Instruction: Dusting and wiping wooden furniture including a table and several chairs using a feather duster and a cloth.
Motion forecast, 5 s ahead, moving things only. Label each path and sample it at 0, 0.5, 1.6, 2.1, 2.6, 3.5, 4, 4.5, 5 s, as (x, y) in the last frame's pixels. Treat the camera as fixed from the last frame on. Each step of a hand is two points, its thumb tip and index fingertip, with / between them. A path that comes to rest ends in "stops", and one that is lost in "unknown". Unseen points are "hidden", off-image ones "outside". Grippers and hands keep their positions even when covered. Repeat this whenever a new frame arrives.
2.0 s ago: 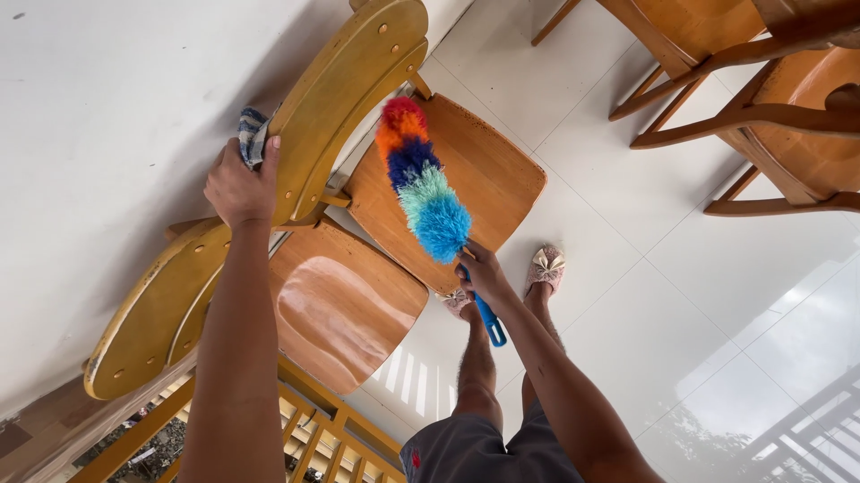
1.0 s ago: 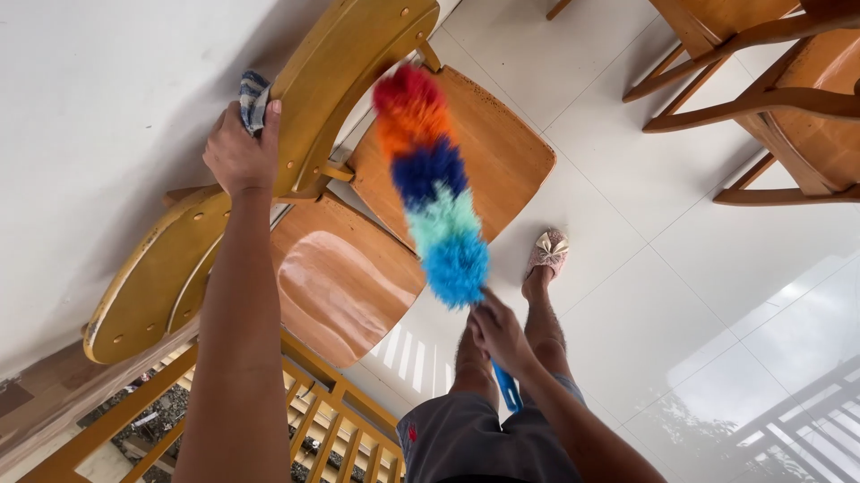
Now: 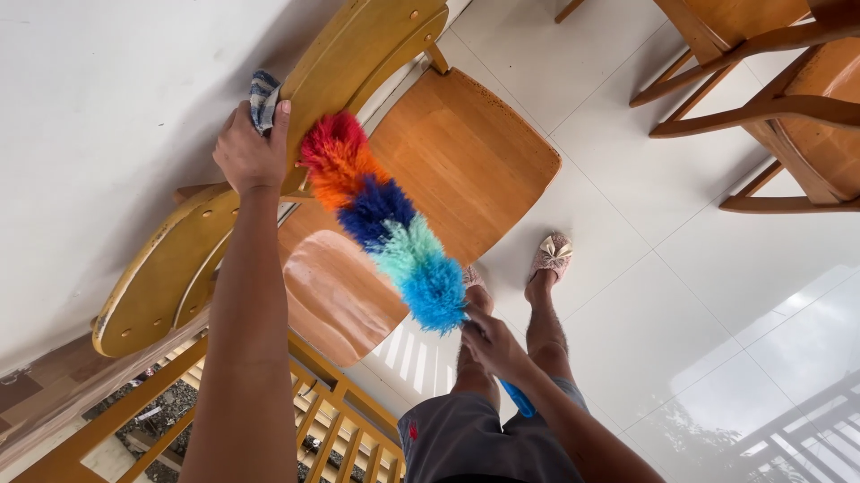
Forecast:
rainbow feather duster with blue handle: (406, 251) (388, 288) (486, 174) (379, 245) (402, 291) (389, 231) (380, 263) (425, 184) (443, 236)
left hand: (282, 99)/(262, 120) (282, 100)/(261, 120) (281, 103)/(260, 122) (281, 103)/(260, 123) (281, 103)/(260, 125) (242, 113)/(256, 133) stops
right hand: (467, 325)/(455, 310) (445, 337)/(437, 327) (502, 271)/(485, 271) (422, 324)/(413, 324) (464, 354)/(459, 348) (431, 319)/(424, 318) (435, 343)/(427, 333) (448, 280)/(440, 272) (496, 305)/(490, 285)

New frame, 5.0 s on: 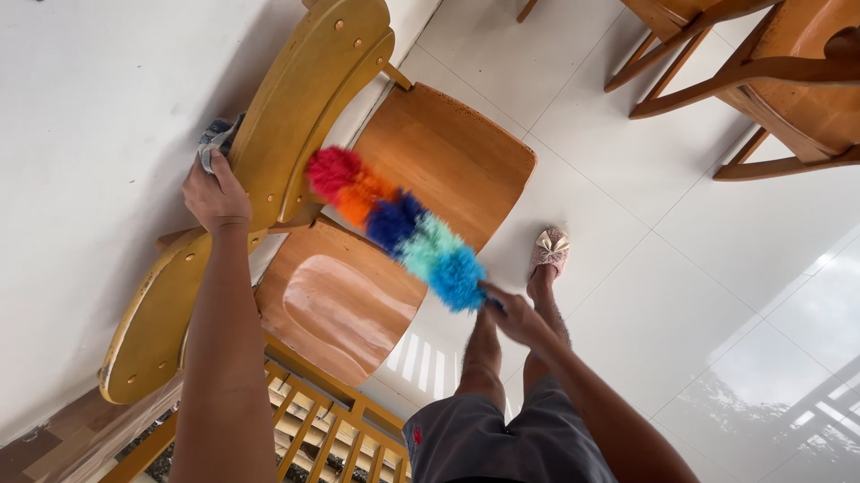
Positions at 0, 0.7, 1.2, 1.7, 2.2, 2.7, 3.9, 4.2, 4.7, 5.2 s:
rainbow feather duster with blue handle: (423, 244) (436, 196) (446, 183) (448, 241) (463, 238) (491, 208) (480, 219) (472, 182) (437, 212) (448, 210)
right hand: (485, 305)/(477, 287) (474, 249)/(468, 241) (479, 242)/(475, 231) (506, 269)/(497, 257) (516, 268)/(517, 261) (522, 262)/(527, 255) (516, 261)/(518, 252) (496, 240)/(498, 234) (490, 238)/(491, 232) (486, 253)/(488, 249)

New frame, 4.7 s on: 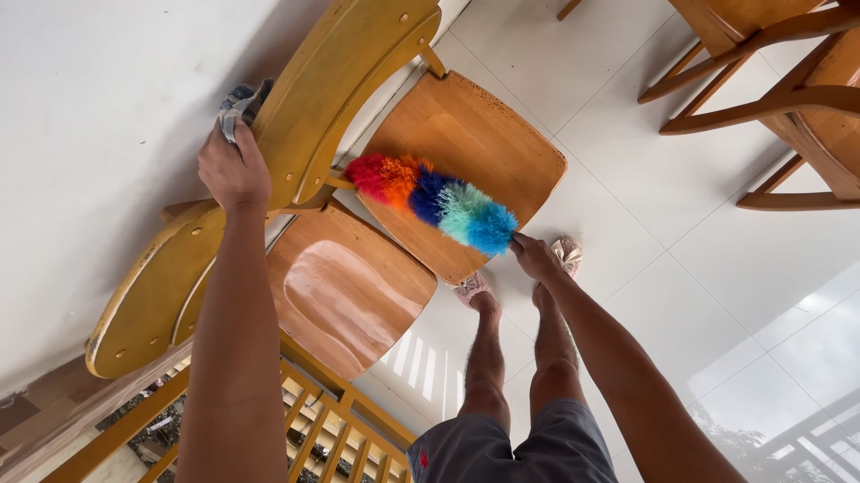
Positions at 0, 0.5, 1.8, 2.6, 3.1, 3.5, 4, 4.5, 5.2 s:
rainbow feather duster with blue handle: (457, 211) (467, 209) (539, 181) (442, 195) (462, 174) (447, 212) (390, 253) (430, 188) (467, 160)
right hand: (508, 243)/(510, 237) (502, 258)/(504, 254) (548, 245)/(545, 247) (476, 245)/(482, 244) (493, 232)/(494, 215) (468, 268)/(465, 266) (439, 305)/(436, 306) (472, 246)/(464, 250) (481, 208)/(477, 206)

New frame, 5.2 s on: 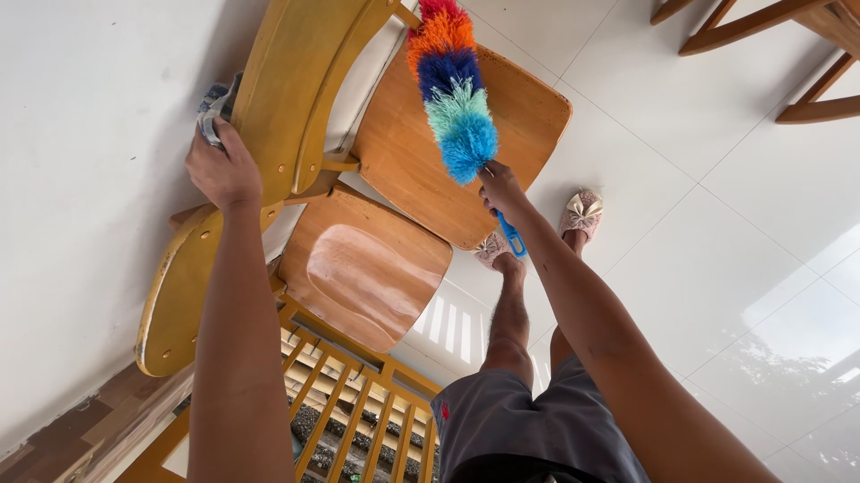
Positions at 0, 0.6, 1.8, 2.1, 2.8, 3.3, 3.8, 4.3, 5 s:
rainbow feather duster with blue handle: (461, 121) (442, 106) (445, 106) (419, 160) (457, 137) (437, 184) (394, 245) (401, 233) (403, 184)
right hand: (481, 169)/(478, 167) (465, 136)/(466, 130) (460, 151)/(457, 142) (435, 218)/(427, 210) (471, 220)/(459, 217) (494, 276)/(485, 280) (463, 317)/(454, 313) (457, 310)/(447, 298) (455, 272)/(453, 275)

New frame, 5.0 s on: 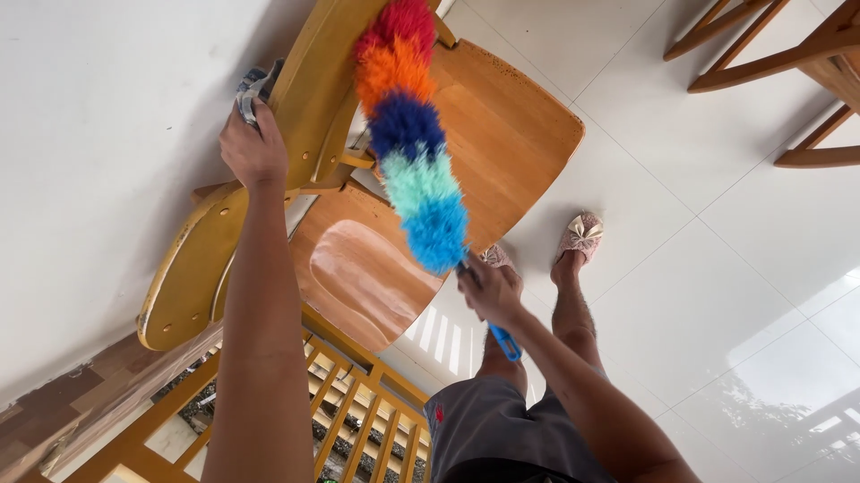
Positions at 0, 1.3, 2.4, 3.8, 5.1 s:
rainbow feather duster with blue handle: (421, 181) (463, 216) (281, 400) (147, 359) (143, 378)
blue and white checked cloth: (255, 91) (549, 481) outside (202, 419) (143, 301)
left hand: (253, 105)/(259, 116) (544, 482)/(545, 474) outside (190, 442)/(207, 425) (153, 315)/(152, 292)
right hand: (462, 271)/(459, 274) (530, 246)/(531, 245) (326, 402)/(328, 392) (167, 366)/(169, 368) (142, 412)/(152, 406)

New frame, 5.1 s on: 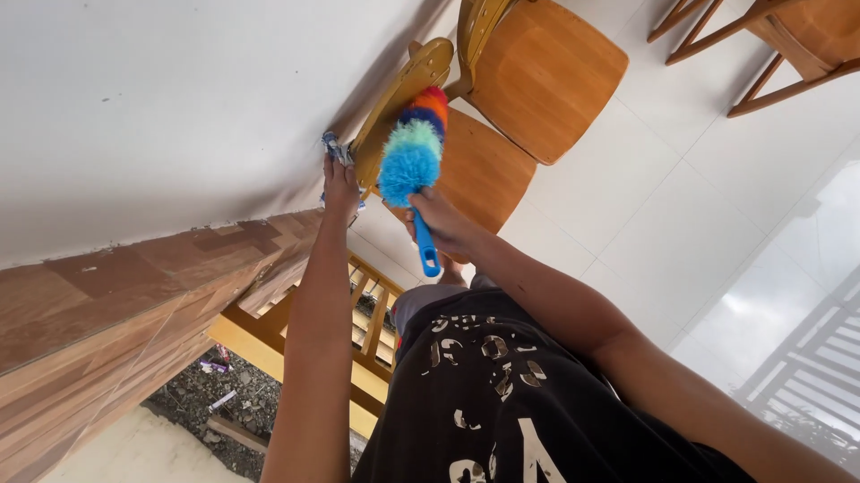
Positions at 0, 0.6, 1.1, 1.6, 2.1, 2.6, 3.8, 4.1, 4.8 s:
rainbow feather duster with blue handle: (413, 164) (512, 121) (566, 162) (523, 205) (413, 211) (517, 160) (499, 204) (472, 249) (466, 249)
blue and white checked cloth: (337, 157) (338, 160) (403, 58) (370, 110) (368, 119) (368, 118) (362, 120) (354, 121) (351, 123)
left hand: (351, 165)/(338, 155) (362, 170)/(351, 154) (416, 69)/(402, 55) (387, 122)/(369, 124) (383, 131)/(365, 133) (382, 128)/(364, 134) (377, 131)/(356, 134) (366, 128)/(344, 141) (364, 127)/(342, 140)
right hand: (406, 197)/(406, 199) (534, 205)/(528, 186) (577, 246)/(590, 255) (553, 251)/(553, 247) (437, 232)/(439, 219) (511, 209)/(519, 200) (540, 233)/(539, 233) (514, 269)/(509, 271) (513, 247)/(504, 246)

